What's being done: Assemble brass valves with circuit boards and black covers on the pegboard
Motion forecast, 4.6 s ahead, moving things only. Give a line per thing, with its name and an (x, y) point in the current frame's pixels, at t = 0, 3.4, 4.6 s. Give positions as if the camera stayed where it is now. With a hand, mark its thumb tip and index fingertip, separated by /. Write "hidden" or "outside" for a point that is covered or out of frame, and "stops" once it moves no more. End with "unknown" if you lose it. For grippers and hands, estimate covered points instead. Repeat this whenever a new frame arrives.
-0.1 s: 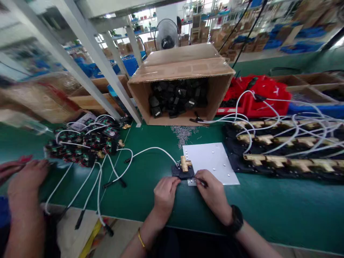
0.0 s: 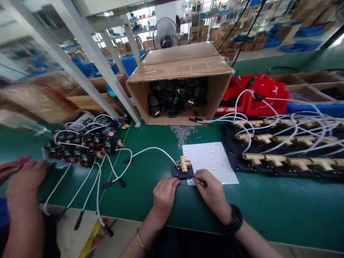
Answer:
brass valve with black housing and white cable: (183, 168) (239, 177) (249, 157)
left hand: (177, 181)/(179, 181) (258, 131)/(239, 122) (247, 160)/(249, 150)
right hand: (200, 180)/(196, 181) (215, 181)/(222, 167) outside

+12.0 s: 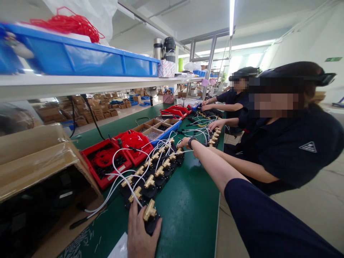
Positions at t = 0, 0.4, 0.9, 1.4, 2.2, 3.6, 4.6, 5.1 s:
left hand: (156, 216)/(146, 206) (156, 216)/(146, 206) (156, 216)/(146, 206) (156, 216)/(146, 206) (156, 217)/(146, 207) (156, 218)/(143, 207) outside unknown
right hand: (179, 145)/(181, 145) (179, 146)/(183, 147) (180, 146)/(183, 147) (179, 147)/(183, 148) (179, 146)/(182, 147) (189, 147)/(186, 152) (159, 236)/(158, 225) (159, 232)/(146, 211)

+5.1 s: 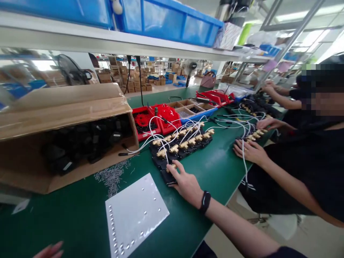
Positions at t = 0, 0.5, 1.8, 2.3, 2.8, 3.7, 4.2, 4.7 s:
black tweezers: hidden hidden hidden (175, 194) (110, 242) (152, 206) (149, 228) (154, 225)
right hand: (174, 184)/(168, 166) (179, 179)/(170, 165) unknown

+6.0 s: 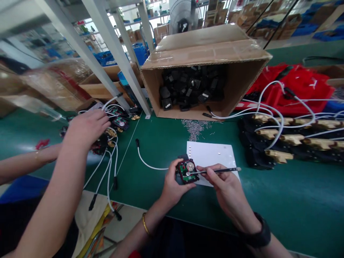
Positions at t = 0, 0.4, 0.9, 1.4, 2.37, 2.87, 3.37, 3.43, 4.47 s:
brass valve with circuit board and white cable: (188, 171) (187, 171) (187, 171) (187, 169) (185, 163) (184, 167) (195, 177) (201, 180) (193, 172)
black tweezers: (216, 171) (216, 170) (214, 169) (214, 167) (183, 101) (212, 169) hidden hidden (214, 175)
black plastic cover: hidden hidden hidden hidden hidden (228, 186) (235, 184) (232, 177) (194, 171)
left hand: (195, 186)/(181, 161) (195, 184)/(181, 160) (195, 183)/(181, 159) (193, 180)/(175, 156) (107, 141)/(112, 134) (189, 174)/(177, 157) (203, 189)/(190, 164) (208, 194)/(197, 167) (201, 189)/(187, 160)
right hand: (206, 169)/(205, 171) (205, 168)/(205, 170) (203, 167)/(203, 168) (202, 165)/(203, 166) (186, 106)/(186, 106) (217, 167)/(221, 168) (234, 179)/(223, 169) (237, 174)/(222, 167) (200, 181)/(196, 171)

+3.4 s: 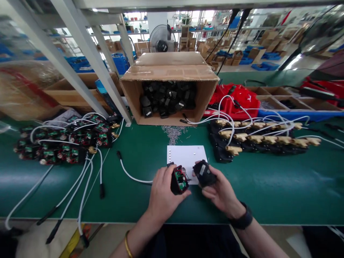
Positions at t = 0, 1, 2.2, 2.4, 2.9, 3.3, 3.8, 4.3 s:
brass valve with circuit board and white cable: (180, 180) (173, 174) (172, 173) (170, 172) (175, 161) (179, 167) stops
black tweezers: hidden (190, 172) (184, 171) (184, 171) (195, 156) (202, 147) (186, 135) (180, 137)
black plastic cover: (204, 173) (173, 173) (172, 171) (170, 171) (173, 167) (178, 172) stops
left hand: (186, 191)/(175, 167) (179, 187)/(167, 163) (164, 164)/(165, 165) (163, 163)/(165, 164) (151, 170)/(156, 170) (165, 149)/(165, 138) (174, 141)/(170, 139) (175, 142)/(172, 140)
right hand: (207, 169)/(197, 165) (178, 179)/(175, 173) (167, 178)/(173, 171) (170, 176)/(172, 171) (189, 170)/(177, 165) (193, 150)/(191, 151) (182, 140)/(184, 138) (178, 140)/(180, 139)

